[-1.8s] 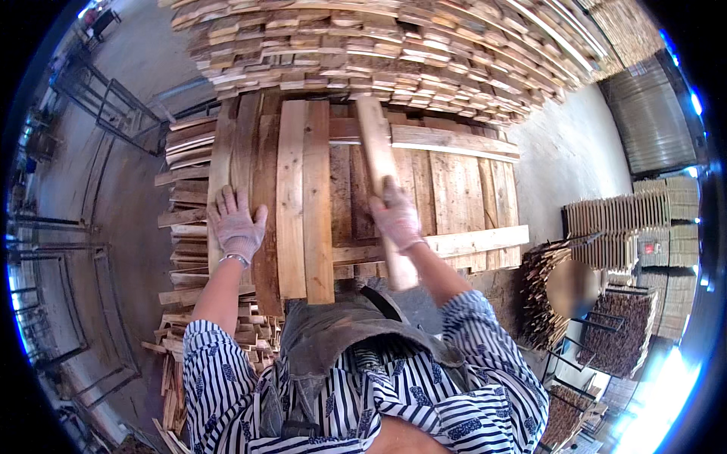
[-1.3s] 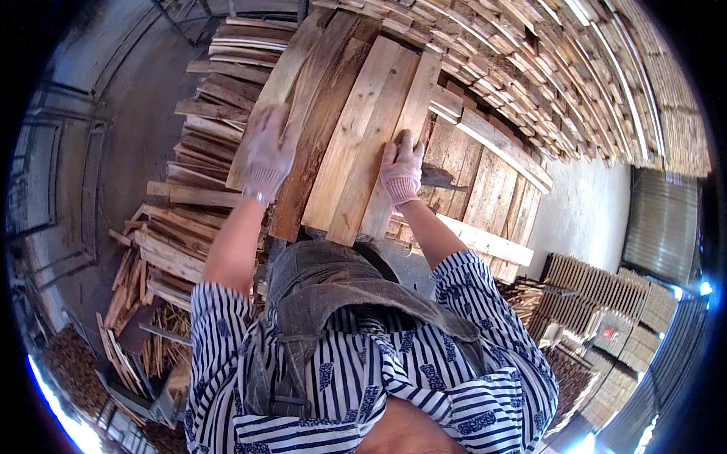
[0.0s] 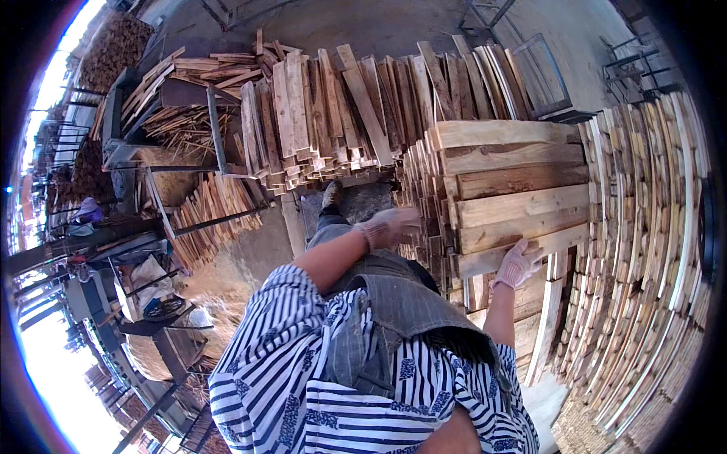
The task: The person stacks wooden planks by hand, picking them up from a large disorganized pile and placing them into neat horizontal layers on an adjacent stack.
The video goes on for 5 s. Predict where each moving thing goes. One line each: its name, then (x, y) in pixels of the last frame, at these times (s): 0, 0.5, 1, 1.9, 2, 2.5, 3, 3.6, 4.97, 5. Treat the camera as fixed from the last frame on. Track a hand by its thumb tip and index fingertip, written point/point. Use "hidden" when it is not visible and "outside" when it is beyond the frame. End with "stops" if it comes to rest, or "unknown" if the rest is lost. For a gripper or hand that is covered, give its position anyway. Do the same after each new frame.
pale wooden plank: (527, 247) (519, 231) stops
bundle of rough wooden planks: (295, 107) (295, 107) (301, 106) (308, 137) (306, 141) (330, 112) (463, 104) (533, 120) (494, 274) (494, 272)
left hand: (407, 232)/(413, 227) (304, 165)/(296, 172) (310, 136)/(280, 137) (304, 172)/(310, 179) (310, 168)/(311, 168) (317, 132)/(327, 130) (388, 165)/(386, 102) (457, 152)/(476, 128) (489, 283)/(496, 246) (484, 288)/(496, 244)
right hand: (527, 238)/(544, 248) (348, 184)/(347, 193) (331, 154)/(337, 155) (327, 166)/(327, 173) (321, 164)/(326, 167) (366, 152)/(372, 141) (443, 249)/(498, 155) (472, 184)/(504, 165) (495, 328)/(505, 339) (495, 328)/(505, 339)

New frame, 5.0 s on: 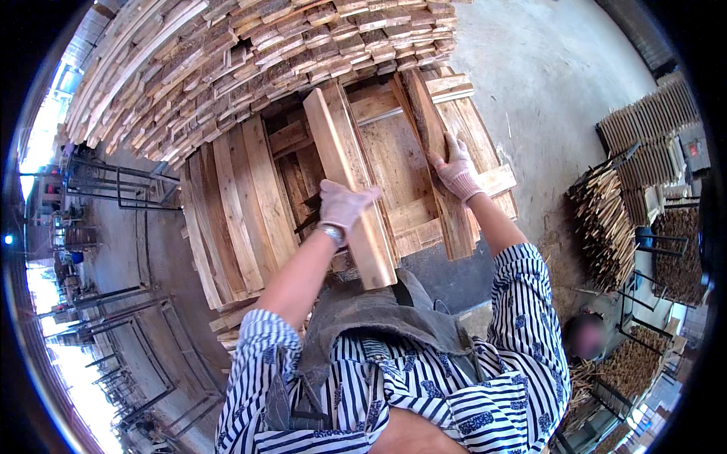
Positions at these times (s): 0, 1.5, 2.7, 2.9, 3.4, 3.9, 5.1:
bundle of rough wooden planks: (350, 187) (311, 183) (311, 190) stops
bark-edged brown plank: (437, 159) (439, 163) (349, 172) (334, 181) (361, 167) (345, 181) hidden
left hand: (374, 191)/(326, 184) (291, 228)/(256, 213) unknown
right hand: (432, 155)/(449, 134) (302, 199)/(317, 162) (338, 176)/(367, 136) (322, 189)/(342, 145) (354, 164)/(372, 137) (335, 176)/(335, 152) (291, 309)/(297, 298)

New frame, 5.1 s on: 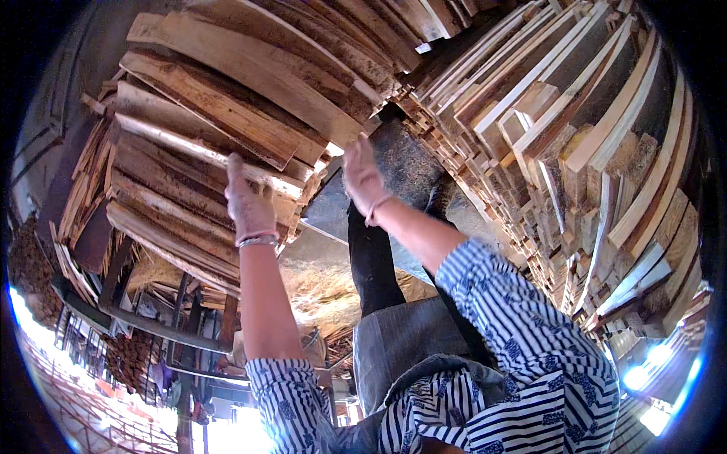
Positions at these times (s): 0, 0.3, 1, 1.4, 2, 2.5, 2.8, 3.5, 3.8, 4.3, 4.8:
large bundle of wooden planks: (216, 119) (220, 117) (226, 117) (213, 130) (272, 150) (291, 156) (305, 191) (381, 288) (398, 343) hidden hidden
left hand: (237, 157)/(233, 165) (250, 138)/(238, 167) (218, 161)/(234, 156) (203, 186)/(222, 177) (318, 191)/(300, 189) (322, 199)/(312, 192) (302, 240)/(309, 231) (390, 327)/(387, 303) (380, 419)/(378, 391) unknown
right hand: (346, 148)/(362, 136) (382, 108)/(377, 112) (319, 144)/(353, 122) (293, 185)/(308, 154) (373, 196)/(363, 166) (368, 136)/(355, 148) (371, 177)/(357, 179) (429, 273)/(411, 236) (511, 390)/(464, 266) unknown

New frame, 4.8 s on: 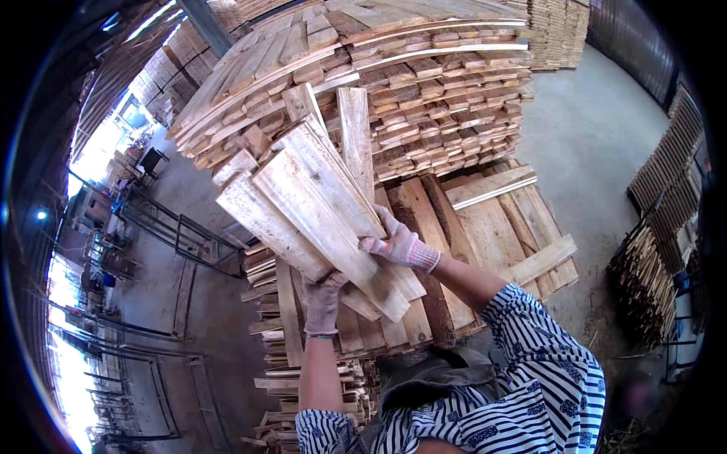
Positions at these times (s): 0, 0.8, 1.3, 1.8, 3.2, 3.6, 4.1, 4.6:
large bundle of wooden planks: (318, 216) (345, 237) (332, 243) (318, 255) (400, 198) (505, 211) (502, 247) (491, 240)
light wooden plank: hidden (513, 218) (488, 245) stops
speckled pale plank: hidden hidden hidden hidden (365, 195) (419, 198) (440, 257) (428, 263)
wide wooden plank: (357, 148) (381, 174) stops
left hand: (336, 273)/(317, 253) (322, 250)/(308, 238) (303, 248)/(303, 238) (301, 258)/(297, 247) (408, 255)/(392, 226) (421, 230)/(421, 217) (434, 232)/(429, 233) (425, 236)/(425, 241)
right hand: (359, 246)/(367, 204) (507, 230)/(520, 207) (482, 227)/(492, 221) (492, 229)/(499, 207) (419, 271)/(417, 244) (494, 210)/(506, 184) (494, 249)/(508, 226) (485, 233)/(498, 211)

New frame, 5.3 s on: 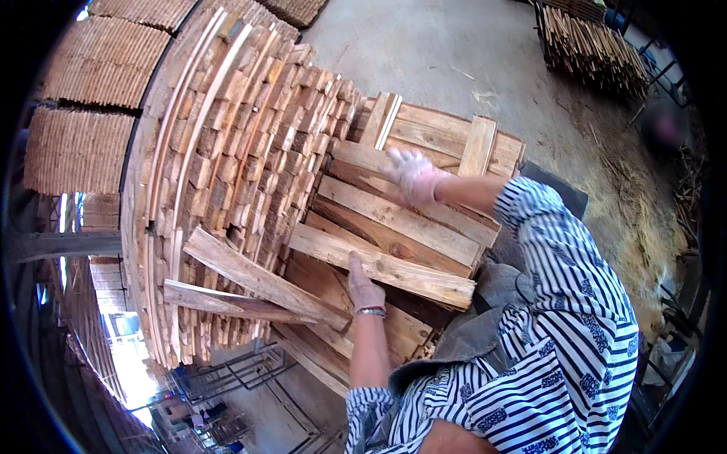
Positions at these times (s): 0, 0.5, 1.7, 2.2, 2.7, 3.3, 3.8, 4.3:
large bundle of wooden planks: (409, 182) (439, 138) hidden hidden hidden hidden hidden hidden
wide wooden plank: (264, 281) (264, 281) (389, 175) (368, 242) (431, 120) (434, 128) (449, 118) hidden
weathered wooden plank: (233, 304) (233, 304) (251, 306) (352, 263) (428, 129) (428, 139) hidden hidden
left hand: (353, 250)/(364, 243) (412, 248)/(379, 237) (269, 294)/(246, 318) (334, 249)/(339, 231) (402, 272)/(365, 267) (411, 277)/(368, 267) (407, 260)/(373, 253) (432, 372)/(431, 365)
right hand: (394, 194)/(390, 168) (423, 140)/(430, 124) (390, 200)/(390, 164) (367, 276)/(358, 221) (437, 140)/(432, 102) (424, 117)/(430, 99) (426, 115)/(425, 89) (457, 353)/(457, 342)

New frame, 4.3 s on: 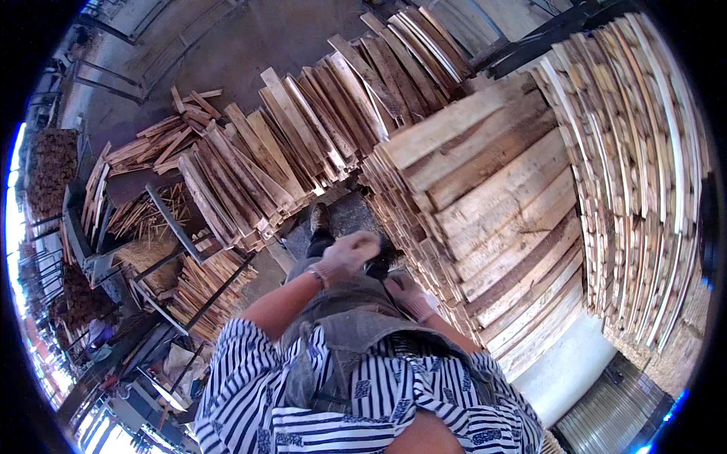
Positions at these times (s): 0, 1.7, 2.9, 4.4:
small bundle of wooden planks: (298, 131) (300, 111) (336, 91) (552, 285)
left hand: (377, 251)/(377, 244) (315, 146)/(304, 159) (303, 212)/(288, 186) (551, 261)/(547, 256)
right hand: (386, 281)/(389, 277) (316, 161)/(340, 150) (343, 183)/(367, 142) (555, 335)/(558, 333)

